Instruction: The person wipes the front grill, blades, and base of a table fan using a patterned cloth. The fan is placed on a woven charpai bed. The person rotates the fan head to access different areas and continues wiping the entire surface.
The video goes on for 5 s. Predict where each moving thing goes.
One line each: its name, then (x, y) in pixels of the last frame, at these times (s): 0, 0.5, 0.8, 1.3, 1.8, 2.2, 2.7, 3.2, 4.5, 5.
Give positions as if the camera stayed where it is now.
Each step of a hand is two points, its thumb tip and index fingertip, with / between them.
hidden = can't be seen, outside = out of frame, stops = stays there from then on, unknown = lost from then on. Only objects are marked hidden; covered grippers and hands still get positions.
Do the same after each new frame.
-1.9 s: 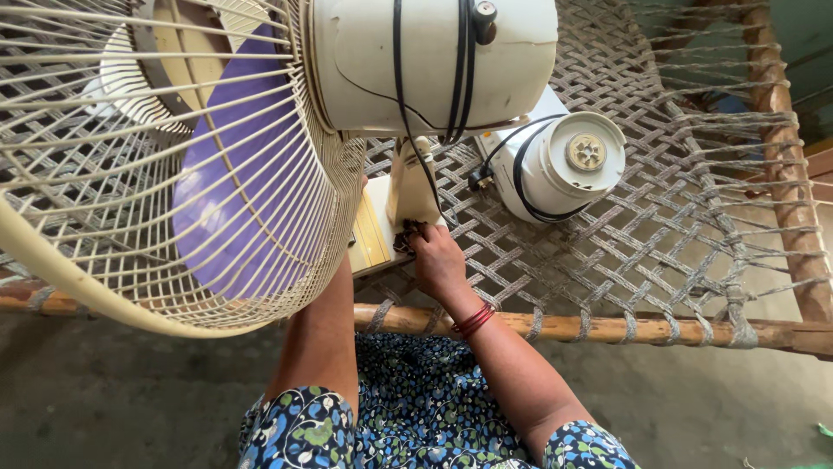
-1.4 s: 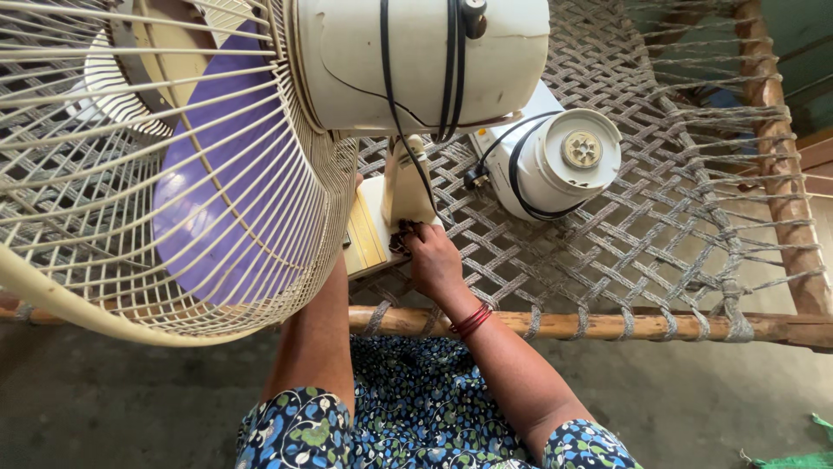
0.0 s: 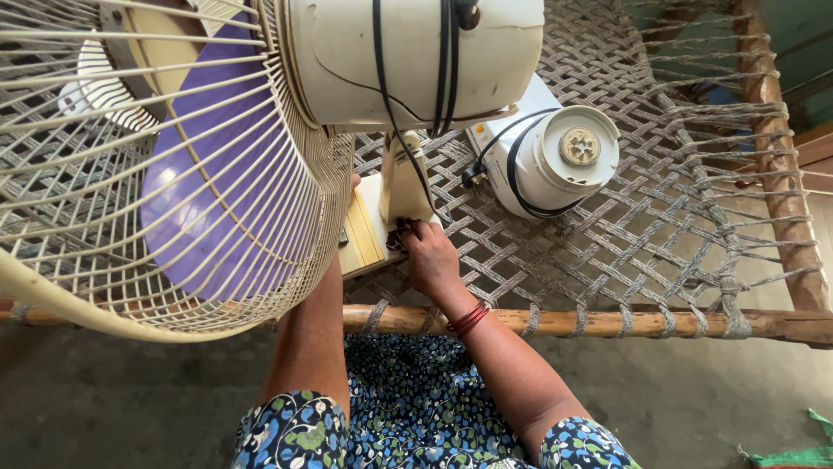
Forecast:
dark patterned cloth: (398, 236) (398, 237) (398, 238) (398, 235) (397, 236) (397, 236) (396, 235) (397, 234) (399, 232) (380, 245)
left hand: (344, 181)/(330, 155) (341, 181)/(327, 156) (341, 178)/(328, 152) (343, 177)/(330, 153) (362, 190)/(351, 165) (365, 198)/(352, 171) (357, 189)/(341, 159) (366, 187)/(348, 155) (381, 288)/(358, 250) (388, 286)/(361, 241)

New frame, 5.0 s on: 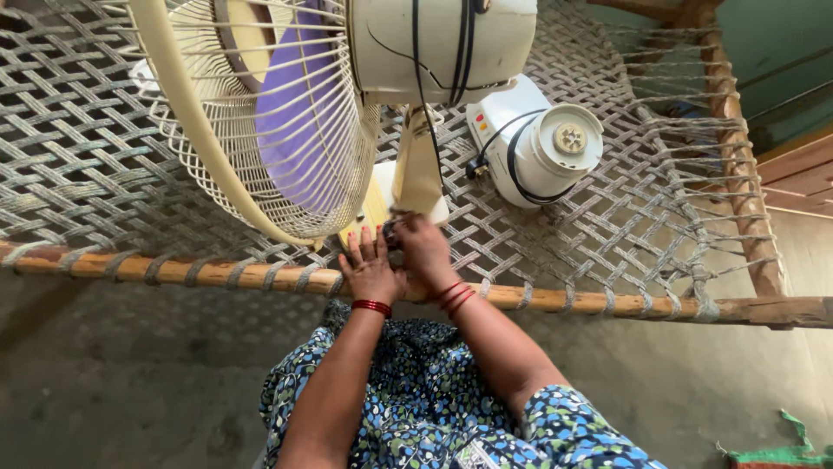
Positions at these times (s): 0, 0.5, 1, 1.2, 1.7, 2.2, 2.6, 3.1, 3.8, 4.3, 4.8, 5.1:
cream table fan with purple blades: (341, 102) (341, 102) (341, 102) (341, 102) (341, 102) (341, 102) (341, 102) (353, 64) (349, 58) (350, 65) (353, 58) (349, 55)
dark patterned cloth: (394, 231) (413, 194) (418, 193) (428, 194) (425, 236) outside outside outside (369, 50) (350, 92) (296, 126) (366, 108)
left hand: (400, 269)/(377, 227) (401, 269)/(387, 226) (401, 269)/(388, 224) (402, 268)/(388, 224) (403, 264)/(390, 221) (408, 261)/(391, 217) (436, 167)/(423, 125) outside outside outside outside outside
right hand: (417, 235)/(413, 226) (415, 201)/(424, 195) (412, 190)/(423, 189) (424, 193)/(432, 189) (438, 237)/(432, 219) (392, 0)/outside (404, 16)/outside (410, 9)/outside (373, 66)/(367, 34) (354, 110)/(346, 76) (305, 186)/(304, 152) (364, 119)/(363, 96)

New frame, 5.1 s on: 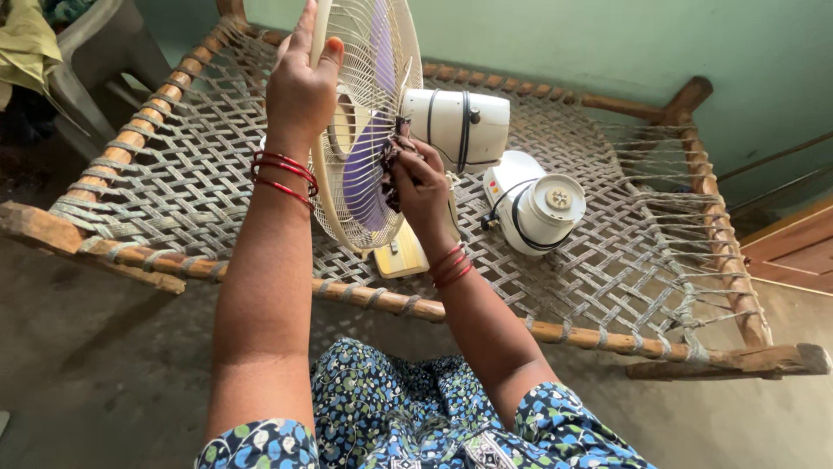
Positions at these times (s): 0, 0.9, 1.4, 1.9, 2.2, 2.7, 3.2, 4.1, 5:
cream table fan with purple blades: (385, 128) (385, 132) (384, 134) (381, 135) (380, 132) (379, 151) (383, 131) stops
dark patterned cloth: (394, 159) (361, 180) (359, 200) (354, 217) (390, 198) (354, 73) (425, 75) (413, 106) (392, 159)
left hand: (338, 41)/outside (331, 35)/(308, 7) (330, 33)/(309, 11) (331, 39)/(308, 15) (331, 38)/(298, 9) (328, 46)/(297, 6) (333, 49)/(304, 7) (324, 57)/(294, 13) (323, 69)/(293, 24)
right hand: (392, 166)/(392, 151) (362, 213)/(355, 202) (368, 222)/(357, 215) (363, 234)/(357, 229) (391, 195)/(388, 183) (360, 100)/(360, 69) (415, 65)/(422, 52) (413, 93)/(414, 85) (393, 155)/(391, 161)

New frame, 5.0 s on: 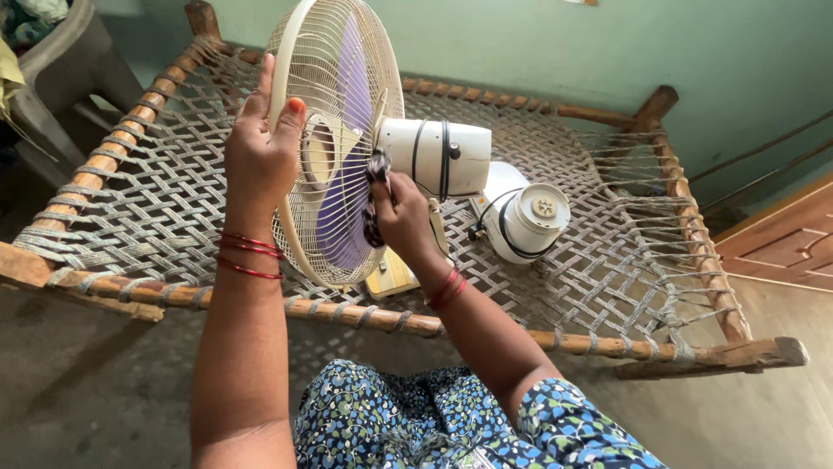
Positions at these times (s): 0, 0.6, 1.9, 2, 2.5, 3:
cream table fan with purple blades: (367, 154) (373, 164) (365, 175) (365, 176) (358, 185) (362, 189)
dark patterned cloth: (376, 182) (352, 18) (397, 105) (402, 111) (352, 114) (352, 92)
left hand: (301, 99)/(268, 53) (322, 136)/(285, 86) (323, 167)/(286, 114) (321, 165)/(284, 113) (314, 161)/(278, 110) (325, 156)/(286, 106)
right hand: (377, 179)/(375, 184) (347, 13)/(349, 2) (395, 117)/(391, 101) (400, 118)/(396, 101) (363, 157)/(363, 140) (358, 128)/(355, 109)

